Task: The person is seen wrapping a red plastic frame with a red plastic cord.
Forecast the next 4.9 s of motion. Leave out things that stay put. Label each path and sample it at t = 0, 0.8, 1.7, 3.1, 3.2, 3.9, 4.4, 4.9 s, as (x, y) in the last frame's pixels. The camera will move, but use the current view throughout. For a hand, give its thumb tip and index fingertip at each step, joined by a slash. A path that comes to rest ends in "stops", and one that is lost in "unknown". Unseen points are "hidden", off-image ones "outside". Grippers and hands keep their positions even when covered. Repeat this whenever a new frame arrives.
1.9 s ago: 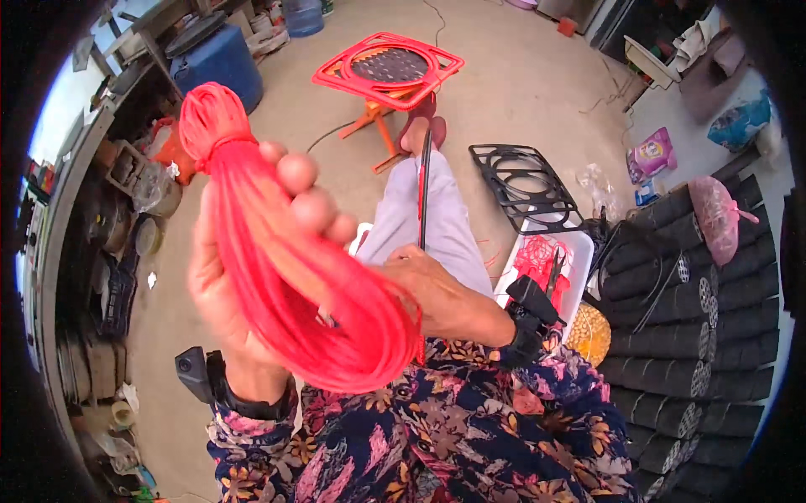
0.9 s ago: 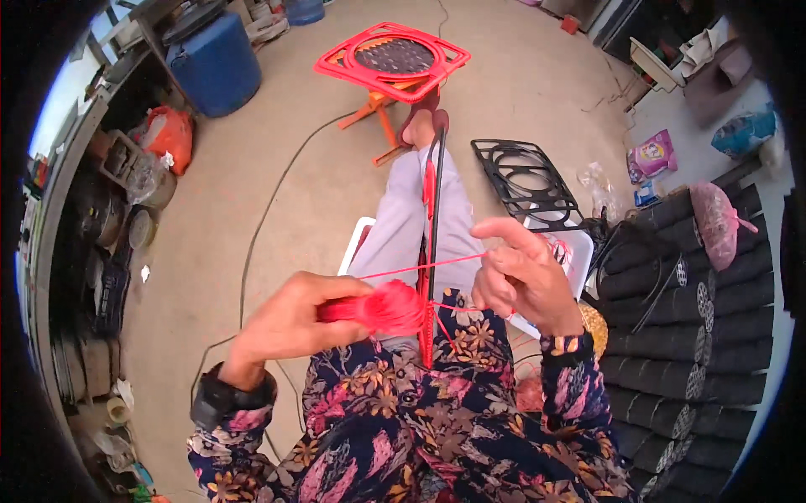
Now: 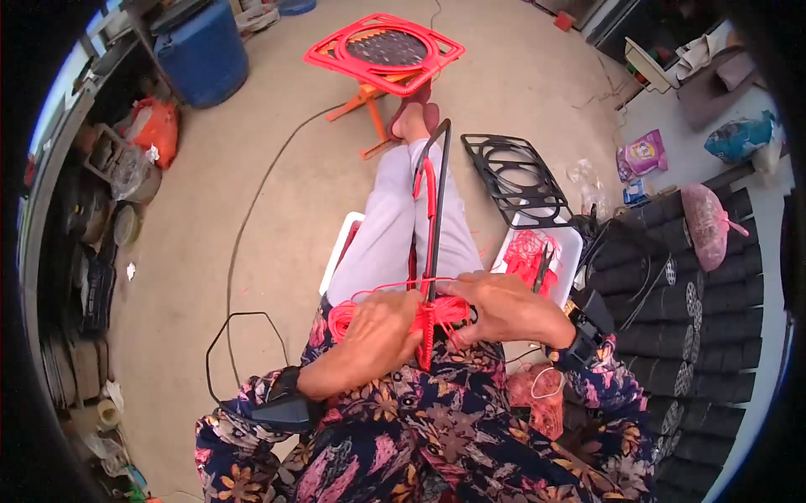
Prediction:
bundle of red plastic cord: (405, 314) (463, 295) (484, 251) (507, 309) (500, 308) (520, 283) (495, 315) (487, 298)
left hand: (414, 334)/(413, 312) (453, 308)/(451, 273) (456, 266)/(452, 235) (427, 295)/(459, 292) (434, 294)/(462, 291) (403, 290)/(412, 282) (406, 259)/(418, 277) (384, 298)/(390, 305)
right hand: (454, 328)/(451, 294) (493, 301)/(483, 270) (483, 238)/(467, 212) (475, 321)/(477, 323) (465, 329)/(474, 328) (480, 324)/(499, 310) (483, 330)/(493, 295) (435, 339)/(433, 312)

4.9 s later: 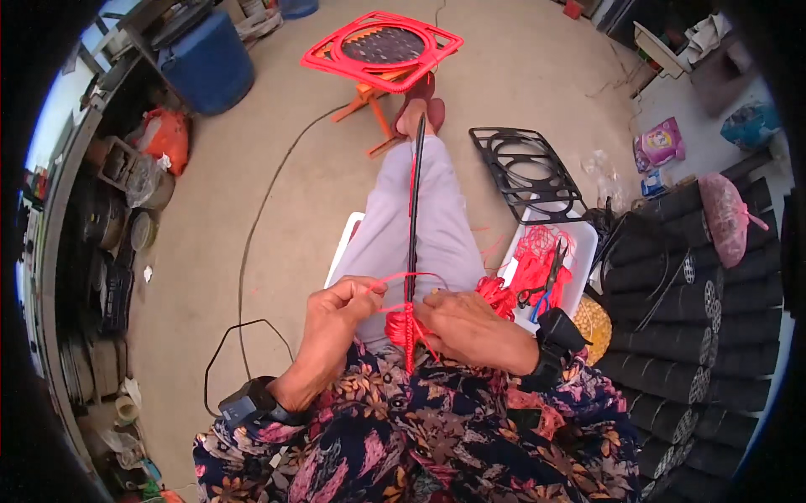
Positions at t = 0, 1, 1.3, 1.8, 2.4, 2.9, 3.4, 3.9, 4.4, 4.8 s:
bundle of red plastic cord: (485, 299) (365, 281) (386, 286) (440, 266) (621, 291) (466, 304) (456, 307) (479, 305) (493, 308) (503, 304)
black plastic frame partly wrapped in red cord: (412, 245) (412, 245) (412, 245) (412, 245) (422, 249) (424, 248) (428, 250) (417, 249) stops
left hand: (374, 300)/(379, 307) (361, 294)/(357, 303) (373, 290)/(371, 293) (370, 277)/(385, 279) (407, 294)/(432, 294) (414, 292)/(427, 288) (418, 297)/(431, 291) (408, 288)/(440, 291) (412, 293)/(433, 298) (416, 294)/(431, 296)
right hand: (431, 341)/(429, 313) (382, 303)/(393, 285) (388, 301)/(396, 276) (464, 237)/(458, 217) (603, 295)/(610, 273) (439, 312)/(444, 300) (437, 315)/(436, 311) (461, 317)/(458, 314) (470, 313)/(475, 294) (478, 313)/(481, 297)

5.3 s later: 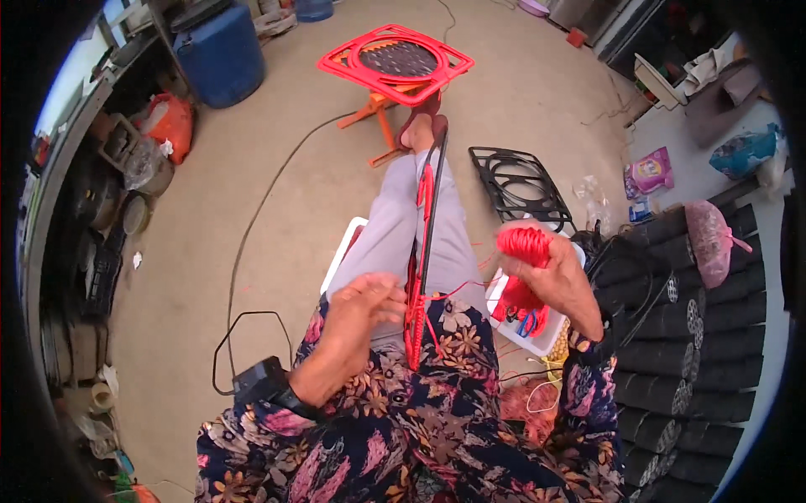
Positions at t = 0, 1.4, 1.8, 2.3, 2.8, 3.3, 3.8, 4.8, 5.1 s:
bundle of red plastic cord: (521, 258) (374, 277) (403, 285) (406, 287) (403, 287) (376, 269) (358, 248) (346, 251) (344, 246)
black plastic frame partly wrapped in red cord: (422, 249) (422, 249) (422, 249) (442, 251) (425, 245) stops
left hand: (389, 281)/(399, 283) (381, 306)/(393, 299) (421, 329)/(421, 320) (429, 334)/(437, 331) (407, 307)/(424, 317) (396, 292)/(398, 292) (367, 278)/(369, 275) (331, 253)/(344, 256) (344, 259)/(349, 265)
right hand: (502, 260)/(503, 243) (449, 293)/(444, 290) (450, 325)/(452, 307) (449, 340)/(456, 309) (457, 325)/(451, 298) (472, 305)/(464, 272) (474, 289)/(465, 269) (451, 286)/(452, 272) (445, 296)/(441, 290)

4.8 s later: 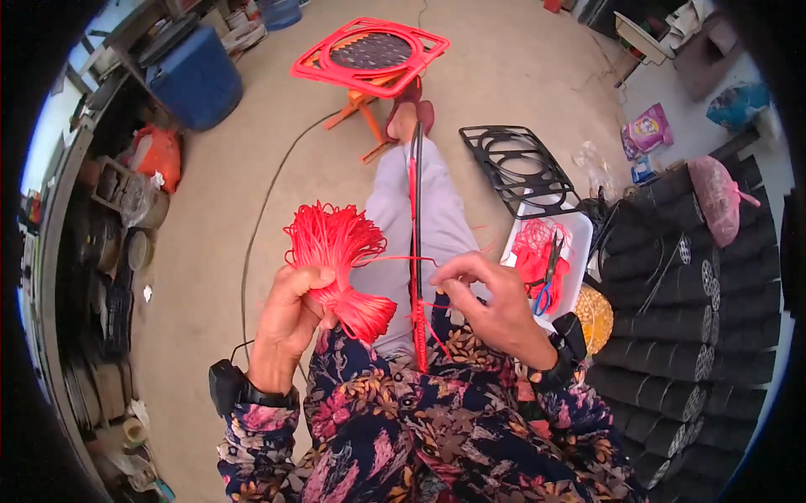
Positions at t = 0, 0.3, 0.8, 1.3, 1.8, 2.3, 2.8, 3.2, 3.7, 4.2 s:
bundle of red plastic cord: (338, 264) (336, 259) (338, 263) (327, 245) (344, 264) (382, 283) (414, 289) (424, 305) (492, 264) (504, 249)
black plastic frame partly wrapped in red cord: (416, 249) (416, 249) (416, 249) (416, 249) (416, 249) (416, 249) (436, 242) (416, 243) (419, 244) (433, 239)
left hand: (322, 268)/(337, 269) (337, 272)/(343, 276) (331, 269)/(339, 275) (338, 270)/(342, 270) (362, 294)/(360, 287) (404, 307)/(408, 299) (432, 327)/(445, 331) (427, 335)/(434, 335) (427, 325)/(433, 312) (443, 300)/(445, 277)
right hand: (449, 284)/(449, 270) (445, 294)/(441, 288) (461, 290)/(451, 263) (458, 279)/(461, 212) (465, 304)/(452, 262) (440, 336)/(439, 297) (470, 303)/(465, 285) (477, 308)/(465, 287) (511, 253)/(511, 216) (535, 214)/(504, 209)

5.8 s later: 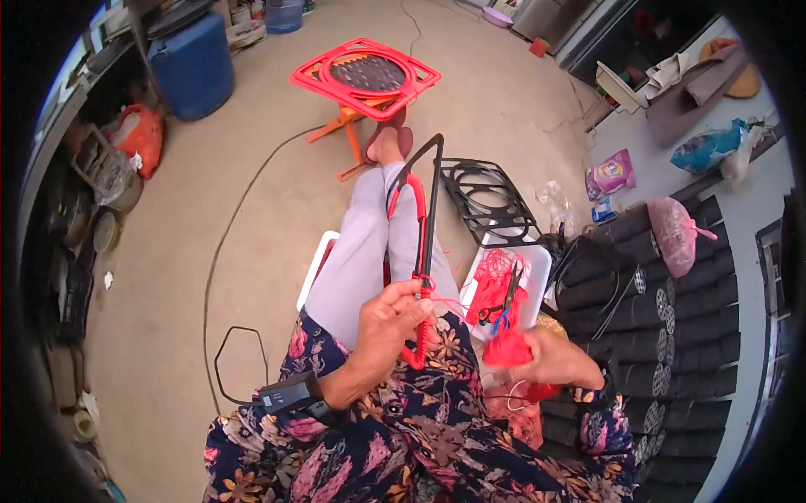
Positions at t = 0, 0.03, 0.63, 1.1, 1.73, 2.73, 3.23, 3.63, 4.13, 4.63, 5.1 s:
bundle of red plastic cord: (510, 352) (511, 362) (414, 413) (487, 358) (432, 343) (568, 294) (563, 271) (535, 287) (400, 332) (397, 326) (380, 296)
black plastic frame partly wrapped in red cord: (423, 251) (423, 251) (420, 252) (405, 250) stops
left hand: (426, 303)/(425, 288) (426, 302)/(425, 288) (422, 303)/(418, 284) (408, 292)/(406, 283) (387, 285)/(389, 294) (421, 273)/(418, 277) (384, 264)/(388, 269) (353, 261)/(361, 270) (354, 320)/(356, 318) (358, 306)/(360, 308) (360, 279)/(357, 282)
right hand: (506, 371)/(499, 344) (504, 379)/(497, 357) (386, 428)/(404, 406) (463, 361)/(469, 339) (434, 355)/(431, 324) (611, 259)/(588, 248) (599, 259)/(589, 254) (546, 268)/(534, 281) (395, 343)/(398, 315) (411, 332)/(403, 308) (377, 301)/(383, 281)

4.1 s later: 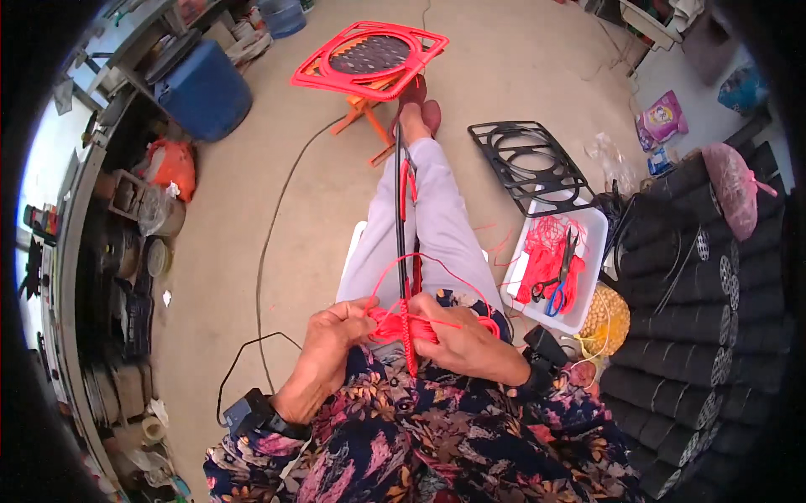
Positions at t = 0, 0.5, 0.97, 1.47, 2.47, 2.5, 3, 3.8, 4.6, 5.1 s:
bundle of red plastic cord: (418, 328) (414, 323) (381, 297) (533, 255) (474, 312) (477, 309) (521, 358) (538, 356) (534, 281) (532, 234)
black plastic frame partly wrapped in red cord: (404, 251) (404, 251) (404, 251) (404, 251) (447, 250) (447, 250) (447, 247) (450, 250) (417, 254) (405, 255)
left hand: (369, 319)/(371, 317) (374, 304)/(374, 306) (356, 283)/(352, 287) (354, 272)/(362, 275) (444, 309)/(443, 298) (445, 309)/(443, 300) (441, 308)/(455, 291) (440, 298)/(466, 300) (421, 302)/(423, 278) (388, 262)/(402, 270)
right hand: (414, 340)/(416, 310) (429, 329)/(419, 303) (379, 302)/(387, 279) (641, 194)/(569, 159) (465, 313)/(462, 305) (465, 315)/(464, 309) (509, 368)/(524, 362) (544, 364)/(547, 352) (499, 301)/(517, 281) (499, 240)/(503, 215)

